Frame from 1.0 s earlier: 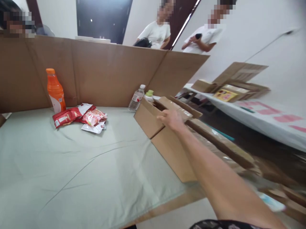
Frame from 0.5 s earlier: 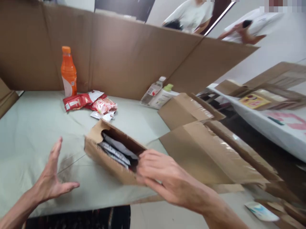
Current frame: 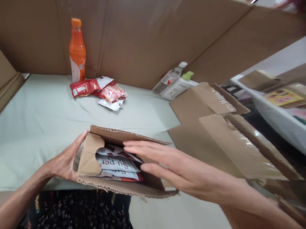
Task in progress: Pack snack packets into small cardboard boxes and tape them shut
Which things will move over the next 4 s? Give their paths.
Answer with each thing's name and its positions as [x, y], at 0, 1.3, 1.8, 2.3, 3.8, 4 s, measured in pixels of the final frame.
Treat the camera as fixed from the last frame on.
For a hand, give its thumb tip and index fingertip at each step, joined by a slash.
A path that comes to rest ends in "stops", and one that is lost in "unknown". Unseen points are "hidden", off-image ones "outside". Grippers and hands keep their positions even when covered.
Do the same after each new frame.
small narrow cardboard box: [123, 163] [11, 128] hidden hidden outside outside
cardboard box with torn flaps: [215, 148] [215, 148] [206, 132] [217, 139] [125, 162] [121, 167]
bunch of white and orange snack pouches: [119, 164] [103, 94] [101, 92] stops
left hand: [88, 181]/[86, 129] [14, 148]/outside unknown
right hand: [140, 167]/[119, 150] [114, 101]/[116, 99] [203, 130]/[215, 121] [199, 138]/[193, 136] unknown

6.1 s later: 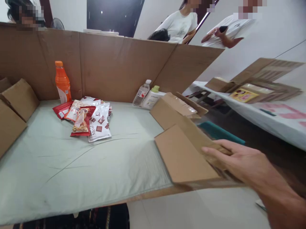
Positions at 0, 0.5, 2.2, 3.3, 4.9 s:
cardboard box with notched side flaps: [189, 153] [58, 209] [82, 175] [59, 195] hidden
purple tissue pack: hidden [97, 193] [115, 95] [86, 100] [86, 100]
purple tissue pack: hidden [57, 186] [79, 173] [88, 165] [100, 114]
right hand: [203, 149]/[206, 152] [99, 228]/[98, 223] [111, 85]/[108, 91] [98, 155]/[92, 143] [108, 124]/[109, 118]

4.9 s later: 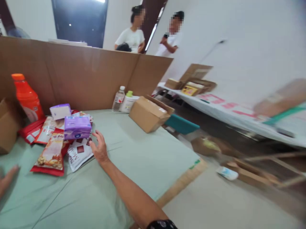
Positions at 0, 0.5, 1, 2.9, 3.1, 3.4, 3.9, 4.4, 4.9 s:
cardboard box with clear tape: [150, 114] [153, 117] [144, 167] hidden outside stops
red-edged nut snack packet: [52, 154] [52, 154] [52, 154] [52, 154] [52, 154] [52, 154] [52, 154] [57, 158] [61, 161]
large colourful snack bag: hidden hidden [143, 153] [114, 153] [115, 152] [113, 148] [111, 157] [119, 152] [115, 152]
right hand: [92, 140]/[93, 133] [154, 111]/[157, 108] [161, 172]/[169, 169] [123, 167]/[124, 166] [126, 163]/[125, 162] [118, 151]/[119, 151] [123, 141]/[121, 141] [126, 166]/[127, 159] [123, 164]/[123, 158]

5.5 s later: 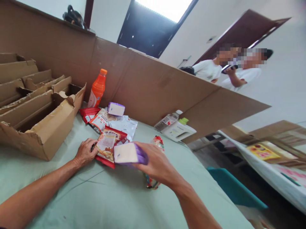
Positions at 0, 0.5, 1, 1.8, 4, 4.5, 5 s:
cardboard box with clear tape: [38, 126] [38, 126] [38, 126] [31, 127] hidden hidden [116, 196]
purple tissue pack: [130, 154] [116, 121] [119, 121] stops
large colourful snack bag: [155, 162] [155, 162] [149, 161] [140, 158] [142, 156] [178, 194] outside
left hand: [100, 147]/[98, 142] [100, 147]/[98, 142] [99, 146]/[98, 141] [60, 132]/[58, 110] unknown
right hand: [134, 160]/[130, 143] [116, 125]/[115, 115] unknown

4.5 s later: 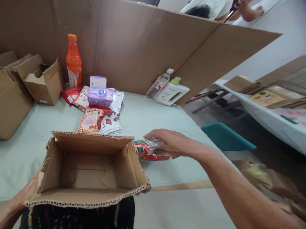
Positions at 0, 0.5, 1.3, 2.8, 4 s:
cardboard box with clear tape: hidden [100, 161] [102, 165] [95, 165] [95, 166]
large colourful snack bag: [152, 150] [232, 111] [95, 175] [96, 167] hidden
right hand: [152, 145]/[148, 138] [254, 124]/[188, 132] [128, 155]/[116, 149] [134, 191]/[131, 191] [123, 197]/[110, 171]

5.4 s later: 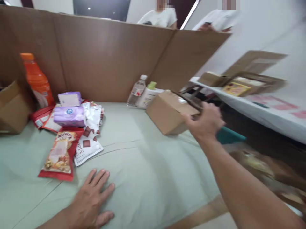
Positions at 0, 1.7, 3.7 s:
red-edged nut snack packet: [61, 153] [61, 153] [119, 170]

